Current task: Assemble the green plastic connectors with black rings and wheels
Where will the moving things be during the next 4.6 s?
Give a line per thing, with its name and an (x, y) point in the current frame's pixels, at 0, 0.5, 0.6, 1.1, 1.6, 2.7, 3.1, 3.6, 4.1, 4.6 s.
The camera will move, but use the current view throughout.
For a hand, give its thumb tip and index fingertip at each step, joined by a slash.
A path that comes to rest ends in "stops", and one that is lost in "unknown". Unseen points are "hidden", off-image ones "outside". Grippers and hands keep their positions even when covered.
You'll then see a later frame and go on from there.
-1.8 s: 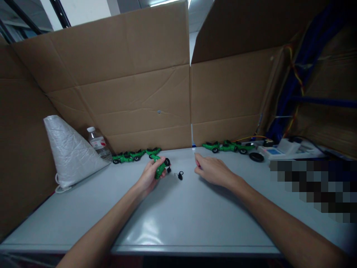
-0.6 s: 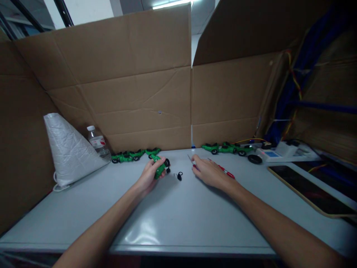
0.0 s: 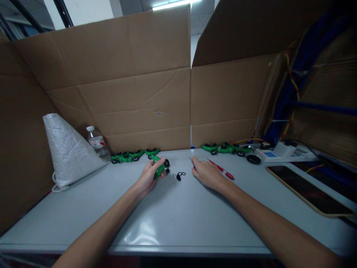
green Y-shaped connector: (160, 170) (162, 170) (163, 170) (164, 167) (164, 168) (166, 172) (169, 171) (167, 167) (157, 162) (160, 168)
blue-handled screwdriver: (193, 165) (188, 175) stops
red screwdriver: (223, 170) (206, 167) (202, 167) (180, 163) (177, 164) (179, 173) (181, 175) (180, 172) (183, 167) (193, 162)
black wheel-shaped threaded collar: (167, 164) (169, 164) (170, 164) (168, 162) (169, 163) (174, 176) (177, 177) (175, 171) (166, 162) (168, 162)
left hand: (166, 159)/(164, 163) (168, 160)/(166, 164) (168, 161)/(167, 164) (166, 160)/(169, 161) (167, 160)/(170, 159) (175, 171)/(176, 172) (179, 174)/(178, 173) (173, 165)/(171, 166) (166, 157)/(164, 161) (166, 160)/(166, 161)
right hand: (193, 169)/(193, 165) (197, 163)/(199, 159) (206, 161)/(208, 157) (182, 165)/(181, 166) (183, 168)/(180, 170) (178, 177)/(177, 169) (179, 178)/(179, 173) (181, 172)/(186, 173) (183, 167)/(187, 169) (192, 163)/(194, 166)

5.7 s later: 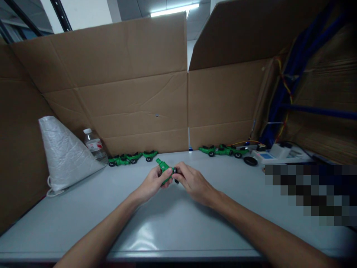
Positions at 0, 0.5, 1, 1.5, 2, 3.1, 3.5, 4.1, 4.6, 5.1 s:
green Y-shaped connector: (165, 169) (165, 168) (165, 169) (165, 167) (155, 171) (160, 169) (161, 166) (161, 166) (163, 166) (163, 170)
red screwdriver: hidden hidden hidden hidden hidden (196, 165) (178, 166) (176, 168) (176, 170) (177, 172)
black wheel-shaped threaded collar: (175, 171) (174, 172) (175, 173) (174, 171) (182, 172) (187, 188) stops
white plastic retaining ring: hidden hidden hidden hidden (156, 170) (161, 166) (166, 164) hidden hidden hidden
left hand: (173, 169)/(169, 180) (173, 169)/(170, 177) (173, 169)/(170, 175) (170, 166)/(169, 174) (158, 160)/(160, 170) (159, 158)/(162, 171) (164, 162)/(166, 164) (167, 166)/(166, 163) (174, 168)/(170, 166) (169, 170)/(168, 167)
right hand: (174, 175)/(175, 175) (174, 172)/(176, 168) (174, 173)/(174, 171) (175, 176)/(173, 170) (182, 176)/(183, 174) (197, 165)/(198, 166) (181, 168)/(180, 169) (180, 173)/(180, 175) (182, 175)/(179, 176) (178, 173)/(179, 178)

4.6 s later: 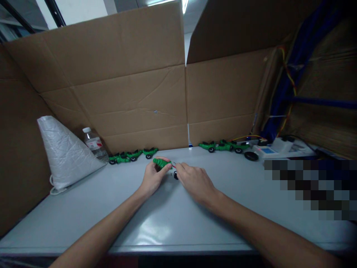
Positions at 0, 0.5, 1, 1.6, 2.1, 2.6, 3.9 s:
left hand: (172, 166)/(169, 163) (168, 167)/(167, 164) (163, 164)/(165, 161) (169, 171)/(171, 166) (166, 165)/(166, 161) (172, 167)/(168, 163) (164, 162)/(166, 156)

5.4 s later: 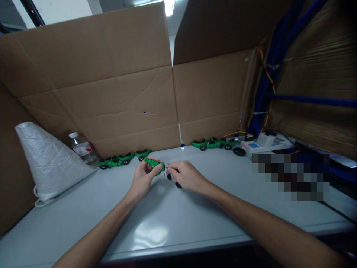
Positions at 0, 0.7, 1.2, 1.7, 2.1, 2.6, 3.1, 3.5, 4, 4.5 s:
green Y-shaped connector: (156, 165) (154, 169) (157, 172) (154, 166) (146, 162) (147, 163) (143, 161) (142, 161) (146, 163) (149, 168)
red screwdriver: (170, 167) (169, 170) (169, 173) (172, 171) (179, 170) (175, 169) (168, 165) (167, 167) (179, 159) (184, 167)
white plastic retaining ring: hidden (161, 170) (164, 175) (167, 172) (174, 172) (168, 169) (163, 167) (162, 169) stops
left hand: (163, 167)/(160, 164) (158, 166)/(158, 161) (162, 172)/(164, 166) (160, 168)/(158, 163) (151, 159)/(150, 155) (152, 160)/(150, 157) (149, 159)/(147, 156) (148, 159)/(146, 156) (150, 160)/(150, 157) (149, 157)/(155, 159)
right hand: (170, 170)/(170, 181) (169, 172)/(170, 180) (168, 176)/(173, 184) (170, 172)/(179, 180) (175, 172)/(185, 178) (171, 170)/(179, 173) (163, 167)/(171, 166) (164, 171)/(172, 167) (178, 161)/(180, 165) (183, 167)/(185, 167)

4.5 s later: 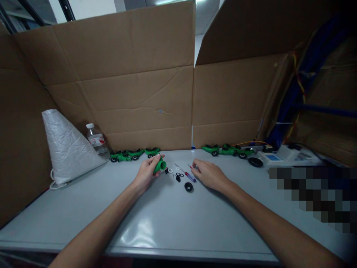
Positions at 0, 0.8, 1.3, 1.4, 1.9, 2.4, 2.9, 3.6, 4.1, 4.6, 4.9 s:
green Y-shaped connector: (160, 165) (161, 165) (166, 167) (168, 168) (169, 169) (173, 166) (175, 167) (177, 166) (174, 171) (174, 201) (175, 201)
blue-handled screwdriver: (188, 175) (196, 180) hidden hidden hidden hidden hidden hidden hidden (197, 176) (197, 176)
red screwdriver: (194, 170) (202, 181) stops
left hand: (160, 155)/(165, 158) (162, 155)/(166, 158) (169, 161)/(167, 163) (170, 163)/(168, 164) (174, 165)/(171, 164) (177, 175)/(172, 159) (175, 171)/(171, 162) (176, 173)/(173, 165) (174, 171)/(172, 174) (174, 196)/(173, 200) (178, 190)/(177, 193)
right hand: (193, 169)/(195, 169) (194, 170)/(194, 172) (176, 180)/(176, 170) (176, 181)/(175, 170) (176, 179)/(178, 172) (180, 174)/(180, 171) (177, 178)/(182, 175) (182, 170)/(187, 178) (185, 171)/(188, 176) (195, 168)/(192, 164) (197, 170)/(191, 161)

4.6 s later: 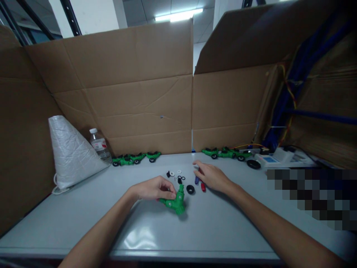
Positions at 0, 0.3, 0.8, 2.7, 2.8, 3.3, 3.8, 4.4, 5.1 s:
left hand: (178, 197)/(176, 202) (181, 192)/(180, 195) (163, 164)/(158, 170) (156, 162)/(154, 167) (156, 162)/(154, 168) (155, 160)/(152, 172) (157, 162)/(154, 171) (157, 163)/(155, 166) (158, 167)/(159, 164)
right hand: (196, 171)/(194, 166) (198, 172)/(192, 164) (200, 163)/(199, 165) (205, 160)/(204, 165) (205, 161)/(205, 166) (203, 159)/(200, 159) (203, 160)/(200, 160) stops

